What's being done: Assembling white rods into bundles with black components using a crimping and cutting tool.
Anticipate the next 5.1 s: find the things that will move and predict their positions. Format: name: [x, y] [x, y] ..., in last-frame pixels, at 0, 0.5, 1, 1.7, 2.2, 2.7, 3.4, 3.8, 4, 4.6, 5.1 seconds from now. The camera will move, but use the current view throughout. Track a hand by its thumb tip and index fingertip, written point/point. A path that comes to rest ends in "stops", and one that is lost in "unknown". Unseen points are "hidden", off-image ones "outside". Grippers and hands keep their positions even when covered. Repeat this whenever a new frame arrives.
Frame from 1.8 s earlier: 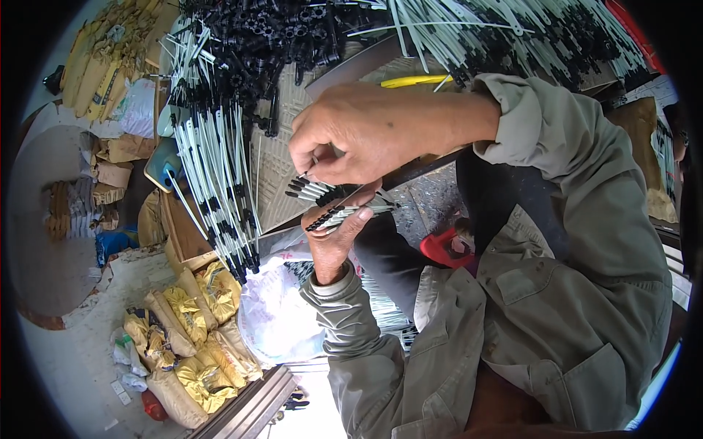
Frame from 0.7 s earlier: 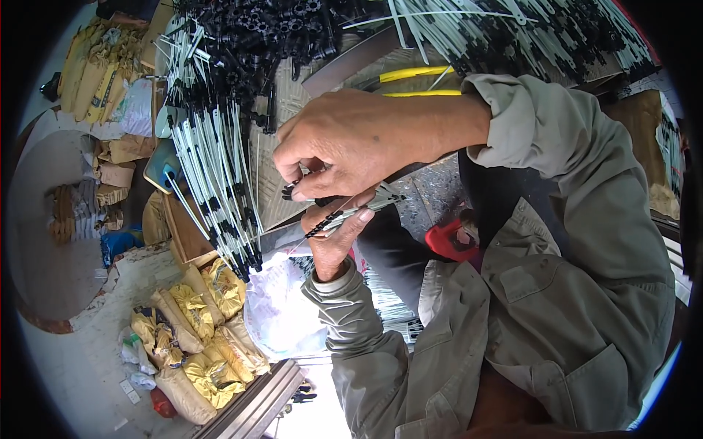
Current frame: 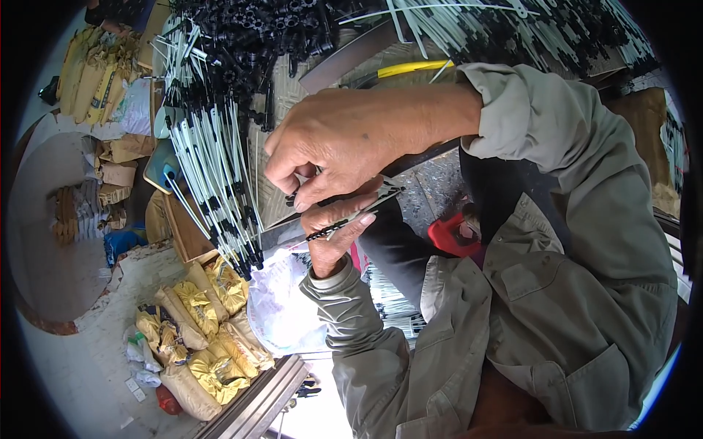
bundle of white rods with black ends: [349, 206] [347, 204] [344, 205] [342, 219] [360, 214] [361, 186] [353, 192] [364, 190] [361, 189] stops
left hand: [371, 219]/[366, 194] [366, 207]/[340, 187] [366, 211]/[343, 197] [374, 214]/[367, 199] [386, 206]/[376, 186] [399, 202]/[396, 186] [395, 209]/[393, 199] [383, 243]/[362, 205] [352, 260]/[311, 217] [363, 215]/[362, 147] [374, 213]/[357, 150]
right hand: [304, 193]/[310, 180] [301, 184]/[300, 177] [300, 191]/[304, 177] [296, 209]/[309, 185] [311, 192]/[318, 180] [363, 139]/[344, 126] [362, 187]/[331, 176] [350, 181]/[310, 155] [325, 163]/[301, 132] outside [364, 11]/[363, 4]

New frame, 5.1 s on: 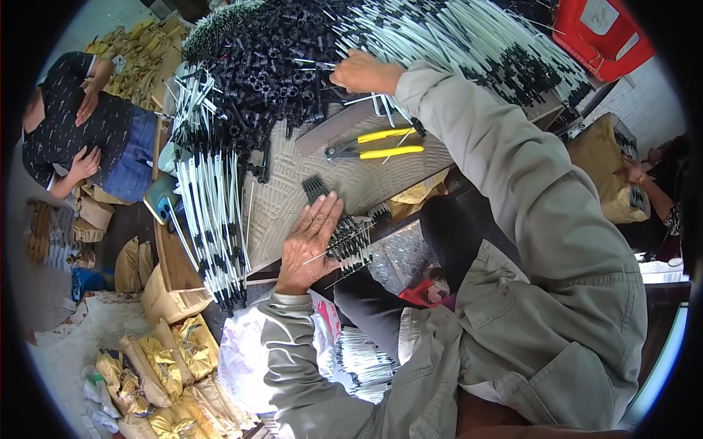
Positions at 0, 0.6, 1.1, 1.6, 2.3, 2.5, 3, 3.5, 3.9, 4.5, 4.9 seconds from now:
bundle of white rods with black ends: [344, 232] [346, 234] [344, 240] [344, 240] [347, 239] [348, 240] [349, 240] [349, 240] [347, 243] [344, 230] [341, 217]
thin metal wire: [316, 63] hidden hidden hidden hidden hidden hidden hidden [301, 187] [332, 230] [331, 195]
left hand: [353, 259]/[340, 201] [353, 253]/[341, 198] [341, 258]/[339, 200] [344, 259]/[337, 198] [334, 258]/[339, 196] [334, 259]/[345, 200] [338, 255]/[344, 200] [338, 256]/[341, 200] [341, 258]/[341, 201] [357, 239]/[352, 208] [363, 230]/[340, 208]
right hand: [349, 90]/[349, 83] [310, 87]/[309, 88] [352, 164]/[338, 167] [349, 165]/[344, 166] [336, 164]/[332, 159] [340, 165]/[337, 160] [328, 166]/[324, 161] [338, 166]/[331, 160] [328, 172]/[319, 166] [348, 267]/[340, 255] [382, 213]/[375, 166]

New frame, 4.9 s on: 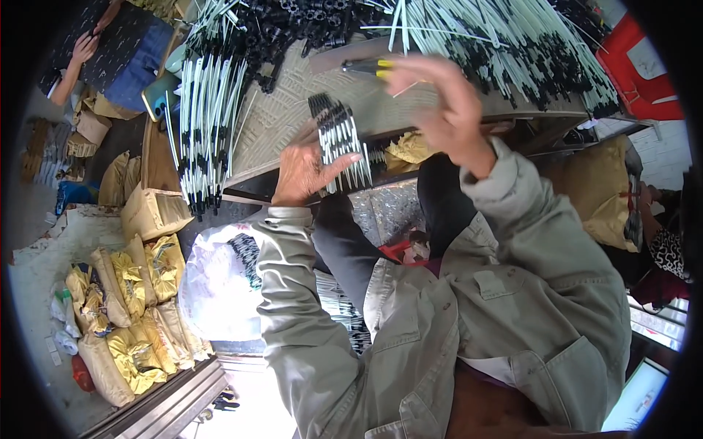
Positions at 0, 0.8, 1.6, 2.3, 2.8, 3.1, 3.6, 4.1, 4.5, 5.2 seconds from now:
bundle of white rods with black ends: [341, 143] [434, 179] [454, 203] [450, 210] [450, 221] [448, 220] [447, 217] [445, 216] [450, 215] [457, 220]
black plastic hub: hidden hidden hidden [382, 178] [392, 198] [395, 199] [392, 194] [397, 196] [412, 194] [425, 203]
thin metal wire: [336, 119] [409, 146] [446, 175] [445, 180] [441, 191] [438, 189] [437, 189] [429, 193] [437, 193] [446, 203]
left hand: [359, 160]/[341, 135] [442, 207]/[441, 185] [332, 33]/[333, 13] [353, 166]/[375, 162] [373, 194]/[386, 180] [375, 194]/[388, 178] [377, 191]/[387, 178] [383, 196]/[388, 181] [426, 211]/[402, 185] [429, 221]/[412, 190]
right hand: [387, 133]/[392, 81] [432, 187]/[415, 162] [438, 200]/[428, 195] [436, 213]/[423, 202] [440, 224]/[422, 209] [437, 223]/[418, 204] [438, 223]/[421, 209] [437, 224]/[421, 209] [441, 228]/[427, 208] [450, 235]/[435, 213]

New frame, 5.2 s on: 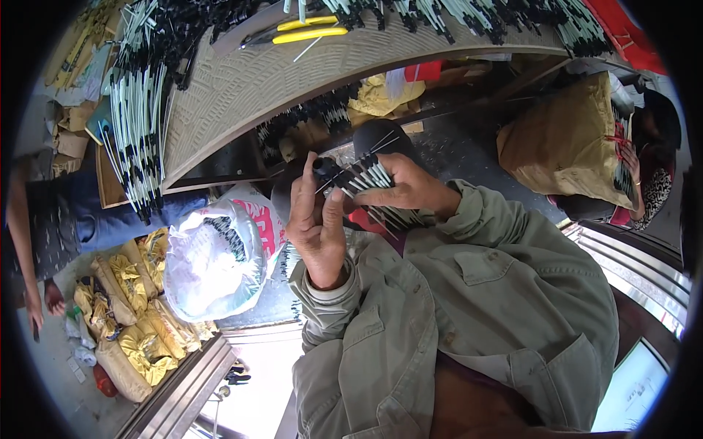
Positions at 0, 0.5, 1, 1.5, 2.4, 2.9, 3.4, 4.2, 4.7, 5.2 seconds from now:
bundle of white rods with black ends: [371, 184] [367, 189] [371, 189] [370, 203] [374, 212] [374, 216] [378, 221] [363, 190] [358, 193] [351, 194]
black plastic hub: [326, 170] [321, 179] [320, 187] [316, 198] [319, 215] [326, 220] [333, 234] [306, 197] [297, 199] [296, 196]
thin metal wire: [354, 166] [348, 170] [346, 174] [339, 186] [335, 192] [339, 204] [341, 215] [329, 192] [316, 193] [305, 189]
left hand: [335, 190]/[308, 159] [334, 190]/[313, 165] [323, 197]/[312, 173] [312, 210]/[309, 180] [313, 228]/[309, 200] [317, 230]/[320, 202] [328, 245]/[332, 217] [316, 205]/[297, 178] [305, 209]/[296, 185] [299, 206]/[291, 182]
right hand: [361, 203]/[345, 178] [356, 205]/[342, 185] [352, 203]/[334, 174] [349, 212]/[337, 188] [353, 221]/[346, 205] [354, 218]/[342, 214] [360, 234]/[352, 227] [343, 216]/[348, 189] [335, 211]/[334, 190] [328, 198]/[320, 185]

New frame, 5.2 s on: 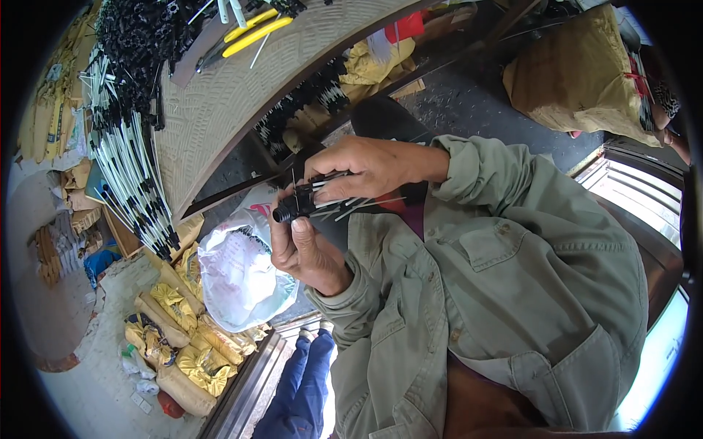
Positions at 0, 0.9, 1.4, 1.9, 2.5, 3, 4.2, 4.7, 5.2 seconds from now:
bundle of white rods with black ends: [346, 191] [355, 182] [345, 199] [346, 192] [348, 189] [351, 202] [357, 216] [343, 220] [339, 211]
black plastic hub: [290, 207] [308, 202] [287, 213] [286, 211] [296, 217] [298, 223] [296, 255] [295, 241] [303, 232]
thin metal wire: [297, 198] [322, 192] [293, 203] [287, 196] [304, 208] [298, 214] [300, 249] [302, 235] [318, 223]
left hand: [294, 218]/[282, 194] [318, 206]/[296, 182] [298, 216]/[284, 194] [295, 217]/[284, 195] [309, 222]/[292, 193] [302, 234]/[293, 197] [320, 250]/[300, 235] [320, 235]/[302, 215] [335, 226]/[311, 207]
right hand: [322, 203]/[312, 189] [340, 208]/[334, 181] [355, 250]/[323, 178] [334, 195]/[305, 182] [349, 208]/[321, 192] [339, 206]/[342, 194] [329, 224]/[315, 214] [330, 219]/[325, 200] [348, 205]/[348, 198]

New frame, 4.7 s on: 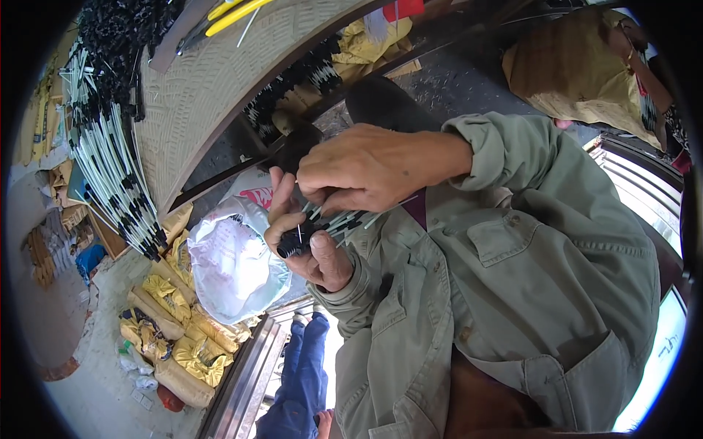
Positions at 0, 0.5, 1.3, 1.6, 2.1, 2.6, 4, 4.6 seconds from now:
bundle of white rods with black ends: [346, 216] [342, 207] [284, 275] [294, 261] [278, 272] [275, 262] [301, 270] [308, 290]
yellow-handled pliers: [224, 19] [224, 19] [224, 19] [225, 15] [209, 23] [276, 221] [326, 235] [369, 249]
black plastic hub: [293, 241] [301, 232] [251, 313] [261, 270] [265, 279] [264, 274] [291, 284] [298, 301]
thin metal wire: [300, 234] [318, 221] hidden hidden hidden hidden hidden hidden
left hand: [321, 235]/[300, 211] [339, 225]/[309, 203] [258, 292]/[241, 292] [276, 256]/[254, 257] [280, 256]/[253, 268] [274, 254]/[246, 262] [316, 271]/[277, 254] [349, 303]/[298, 262]
right hand: [330, 214]/[325, 193] [351, 199]/[352, 192] [317, 249]/[292, 239] [240, 25]/[237, 2] [216, 32]/[213, 9] [304, 193]/[267, 187] [353, 247]/[364, 209] [405, 247]/[376, 233]

